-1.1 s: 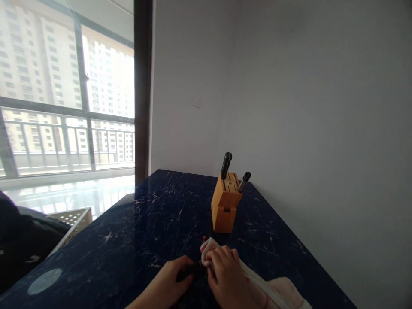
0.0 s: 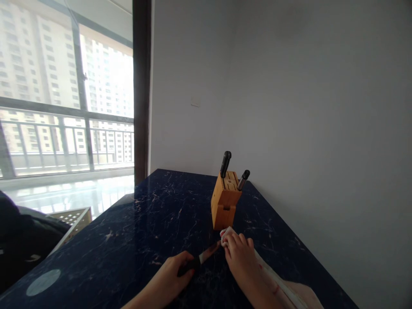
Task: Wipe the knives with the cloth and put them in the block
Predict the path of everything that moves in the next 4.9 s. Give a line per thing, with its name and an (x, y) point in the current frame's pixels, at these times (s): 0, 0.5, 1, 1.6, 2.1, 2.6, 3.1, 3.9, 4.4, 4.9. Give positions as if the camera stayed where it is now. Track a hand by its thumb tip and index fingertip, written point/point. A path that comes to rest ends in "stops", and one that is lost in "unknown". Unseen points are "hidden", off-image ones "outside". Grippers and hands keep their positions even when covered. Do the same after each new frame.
white cloth with red pattern: (274, 280) (255, 275) (256, 277) (257, 276) (255, 276) (278, 282) (266, 278) (260, 281) (256, 284) (260, 279)
small black-handled knife: (200, 259) (196, 262) (196, 262) (196, 262) (197, 262) (196, 245) (190, 238) (197, 247) (199, 253) (201, 255)
left hand: (190, 270)/(195, 268) (190, 272)/(197, 268) (190, 271)/(197, 267) (190, 271)/(196, 267) (191, 271)/(197, 265) (189, 257)/(192, 253) (188, 241)/(187, 249) (195, 253)/(196, 270) (195, 270)/(194, 277) (194, 271)/(194, 279)
right hand: (230, 245)/(224, 242) (210, 262)/(205, 261) (211, 260)/(206, 259) (209, 262)/(204, 261) (207, 261)/(202, 260) (233, 242)/(228, 241) (217, 257)/(212, 254) (215, 250)/(211, 252) (209, 251)/(204, 253) (214, 251)/(210, 255)

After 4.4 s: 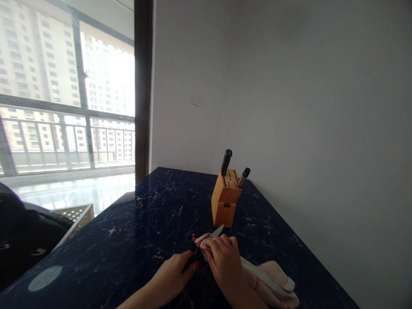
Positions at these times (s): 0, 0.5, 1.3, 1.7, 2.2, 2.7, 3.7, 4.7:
white cloth with red pattern: (255, 276) (259, 272) (269, 274) (271, 276) (255, 276) (256, 278) (256, 277) (261, 271)
right hand: (210, 246)/(205, 247) (215, 246)/(211, 250) (228, 233)/(225, 237) (232, 231)/(232, 235) (208, 253)/(203, 255) (208, 252)/(204, 253) (212, 249)/(208, 251) (194, 275)/(189, 249)

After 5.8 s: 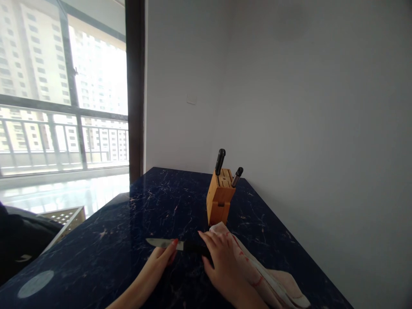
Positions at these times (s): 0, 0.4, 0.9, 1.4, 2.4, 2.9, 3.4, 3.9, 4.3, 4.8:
white cloth with red pattern: (254, 269) (261, 275) (247, 273) (247, 273) (259, 279) (258, 277) (262, 279) (254, 270) (254, 270) (266, 277)
left hand: (179, 239)/(172, 259) (180, 239)/(173, 260) (186, 248)/(181, 267) (186, 249)/(183, 267) (186, 248)/(181, 265) (187, 249)/(185, 263) (186, 246)/(181, 267) (178, 238)/(174, 260) (181, 241)/(177, 257) (184, 241)/(177, 261)
right hand: (208, 255)/(199, 232) (216, 237)/(212, 238) (197, 252)/(193, 254) (201, 251)/(195, 253) (213, 240)/(206, 242) (209, 245)/(202, 248) (220, 239)/(212, 240) (200, 253)/(197, 246) (201, 251)/(199, 261) (223, 234)/(219, 240)

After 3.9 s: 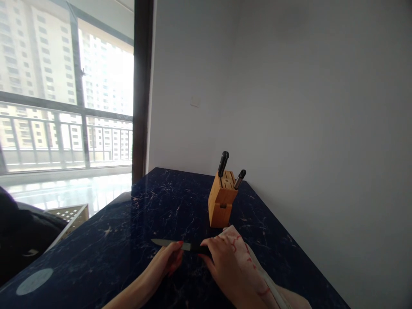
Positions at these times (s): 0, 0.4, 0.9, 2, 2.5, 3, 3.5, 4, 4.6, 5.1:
white cloth with red pattern: (256, 271) (256, 271) (268, 279) (253, 278) (255, 279) (228, 265) stops
small black-handled knife: (187, 246) (187, 247) (187, 247) (189, 246) (168, 230) (198, 235) (249, 173) (237, 178) stops
large knife with steel and black handle: (239, 181) (239, 181) (239, 181) (239, 181) (239, 181) (239, 181) (239, 181) (243, 176) (249, 170) (212, 205)
left hand: (181, 237)/(177, 259) (185, 241)/(181, 256) (188, 241)/(180, 260) (189, 241)/(182, 262) (165, 226)/(161, 247) unknown
right hand: (202, 253)/(200, 246) (204, 251)/(202, 260) (226, 235)/(221, 241) (208, 246)/(202, 247) (209, 247)/(203, 251) (225, 228)/(219, 226) (256, 169)/(252, 169) (242, 159)/(243, 164) (260, 153)/(252, 159) (246, 210)/(241, 208)

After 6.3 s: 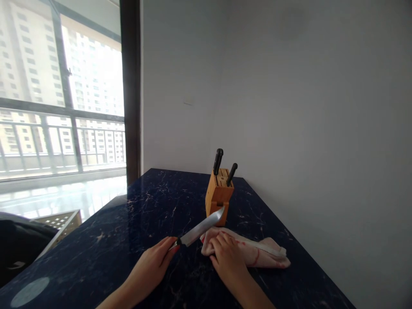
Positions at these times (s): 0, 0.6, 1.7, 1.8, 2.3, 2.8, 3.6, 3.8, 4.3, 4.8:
white cloth with red pattern: (245, 250) (243, 257) (242, 265) (246, 265) (244, 268) (248, 267) (267, 276) (276, 282) (257, 272) (248, 270)
large knife with steel and black handle: (193, 234) (195, 249) (195, 252) (195, 253) (195, 255) (194, 255) (196, 255) (197, 256) (194, 253) (195, 253)
left hand: (178, 246)/(182, 244) (182, 260)/(186, 258) (184, 262)/(187, 261) (184, 262)/(187, 259) (183, 263)/(187, 259) (185, 263)/(189, 257) (183, 261)/(188, 254) (183, 262)/(188, 255) stops
right hand: (216, 251)/(211, 245) (207, 247)/(203, 249) (200, 252)/(196, 254) (201, 251)/(197, 254) (199, 259)/(196, 260) (204, 252)/(199, 253) (222, 235)/(218, 238) (229, 231)/(225, 235) (210, 247)/(206, 252) (204, 250)/(198, 252)

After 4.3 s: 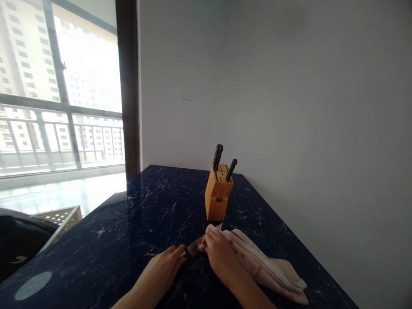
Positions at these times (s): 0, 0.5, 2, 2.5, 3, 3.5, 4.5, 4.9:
white cloth with red pattern: (256, 264) (248, 262) (247, 263) (244, 263) (244, 264) (245, 266) (246, 266) (262, 270)
right hand: (211, 241)/(207, 246) (205, 243)/(198, 245) (203, 244)/(198, 250) (197, 250)/(193, 258) (199, 251)/(193, 259) (198, 251)/(194, 258) (199, 249)/(195, 256) (215, 237)/(210, 243)

